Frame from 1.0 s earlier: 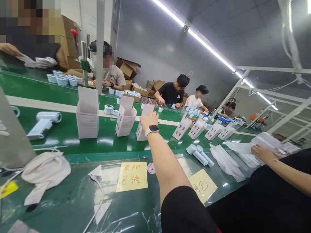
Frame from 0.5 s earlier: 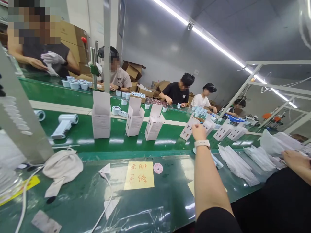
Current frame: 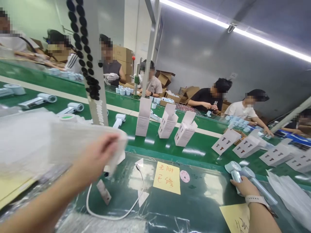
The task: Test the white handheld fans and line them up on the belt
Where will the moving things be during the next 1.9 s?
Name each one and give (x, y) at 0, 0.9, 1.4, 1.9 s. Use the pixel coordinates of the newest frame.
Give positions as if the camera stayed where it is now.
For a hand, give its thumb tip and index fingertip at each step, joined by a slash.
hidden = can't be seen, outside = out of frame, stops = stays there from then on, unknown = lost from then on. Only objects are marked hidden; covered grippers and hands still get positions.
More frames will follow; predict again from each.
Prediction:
white handheld fan: (235, 174) (145, 172) (149, 181) (141, 178)
translucent white packing sleeve: (85, 144) (110, 162) (116, 157) (134, 180)
left hand: (124, 146)/(129, 144) (134, 155)/(138, 152) (142, 169)/(153, 161) (174, 220)/outside
right hand: (234, 178)/(234, 181) (150, 181)/(149, 172) (146, 183)/(138, 181) (144, 174)/(139, 164)

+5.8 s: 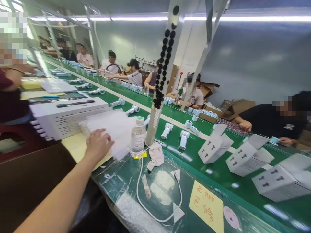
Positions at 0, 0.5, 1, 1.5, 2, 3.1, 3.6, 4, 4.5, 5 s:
white handheld fan: hidden (253, 200) (189, 186) (198, 191) hidden (310, 166) outside outside hidden hidden
white handheld fan: (184, 139) (184, 139) (184, 139) (184, 139) (184, 139) (184, 139) (184, 139) (184, 139) (184, 139) (201, 133)
translucent white packing sleeve: (107, 129) (142, 150) (161, 173) (180, 161) hidden (302, 165) (309, 164) outside hidden hidden
left hand: (112, 139)/(109, 142) (168, 150)/(164, 153) (178, 167)/(182, 162) (184, 197)/(196, 189) (250, 216)/(250, 216) (186, 185)/(188, 181) (184, 185)/(185, 183) (185, 183)/(186, 183) (184, 186)/(186, 186) (183, 170)/(182, 170)

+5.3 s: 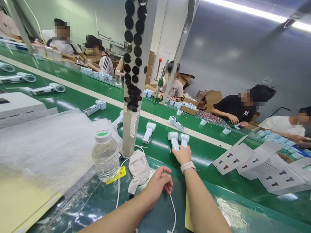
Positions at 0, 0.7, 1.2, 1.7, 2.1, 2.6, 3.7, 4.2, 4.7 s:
white handheld fan: (184, 140) (169, 177) (176, 180) (176, 182) (173, 181) (176, 183) (193, 205) (199, 212) (201, 213)
white handheld fan: (174, 140) (161, 184) (168, 193) (169, 196) (165, 195) (169, 198) (183, 210) (196, 207) (199, 208)
white charging cable: (118, 194) outside outside outside outside outside outside stops
left hand: (173, 176)/(170, 174) (156, 163)/(163, 163) (143, 172)/(163, 174) (145, 174)/(164, 180) (141, 172)/(162, 181) (143, 174)/(164, 183) (163, 174)/(183, 196) (176, 185)/(192, 207) (181, 188)/(193, 209)
right hand: (172, 148)/(175, 150) (169, 192)/(171, 191) (170, 210)/(163, 221) (170, 212)/(164, 227) (165, 218)/(157, 230) (175, 206)/(171, 229) (194, 191)/(192, 172) (198, 197)/(192, 175) (198, 198)/(194, 177)

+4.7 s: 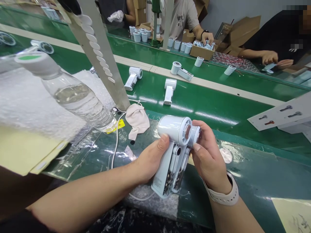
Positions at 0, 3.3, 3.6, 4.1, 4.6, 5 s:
white handheld fan: (185, 157) (179, 150) (182, 141) (192, 132) stops
white handheld fan: (170, 153) (159, 152) (167, 146) (168, 153) stops
off-white wiping cloth: (138, 120) hidden (195, 146) (182, 159) (182, 162) (182, 166)
left hand: (169, 132)/(186, 150) (145, 125)/(172, 153) (160, 125)/(181, 136) (163, 135)/(183, 141) (165, 138)/(185, 140) (165, 139)/(184, 143)

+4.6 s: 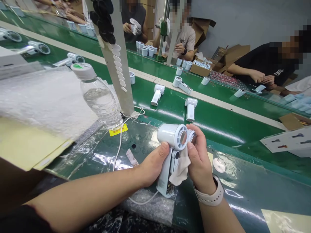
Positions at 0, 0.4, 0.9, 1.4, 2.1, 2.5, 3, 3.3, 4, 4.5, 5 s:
white handheld fan: (190, 138) (190, 139) (190, 140) (190, 140) (188, 140) (188, 140) (183, 139) stops
white handheld fan: (169, 157) (169, 158) (170, 159) (169, 158) (170, 159) (169, 158) (168, 156) (166, 152) (169, 154) stops
off-white wiping cloth: (180, 166) (180, 170) (180, 172) (180, 173) (181, 173) (185, 171) (181, 164) (179, 165) (180, 162) hidden hidden
left hand: (168, 141)/(183, 146) (167, 142)/(183, 149) (169, 146)/(186, 154) (168, 144)/(184, 149) (167, 144)/(181, 150) (164, 140)/(177, 145) (160, 138)/(178, 140) (158, 134)/(178, 138) (163, 135)/(179, 141) (162, 139)/(178, 144) (163, 137)/(177, 142)
right hand: (188, 142)/(189, 127) (187, 145)/(189, 128) (185, 145)/(187, 128) (185, 145)/(187, 128) (185, 145)/(187, 128) (186, 145)/(188, 126) (183, 138)/(182, 129) (182, 143)/(184, 127) (180, 143)/(182, 129) (179, 142)/(180, 130) (177, 141)/(181, 127)

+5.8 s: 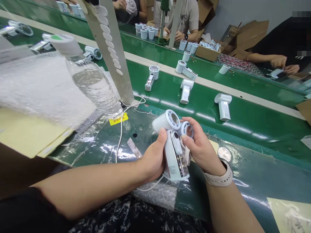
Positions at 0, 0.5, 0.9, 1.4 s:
right hand: (180, 135)/(181, 120) (178, 128)/(181, 122) (180, 135)/(183, 120) (179, 130)/(183, 121)

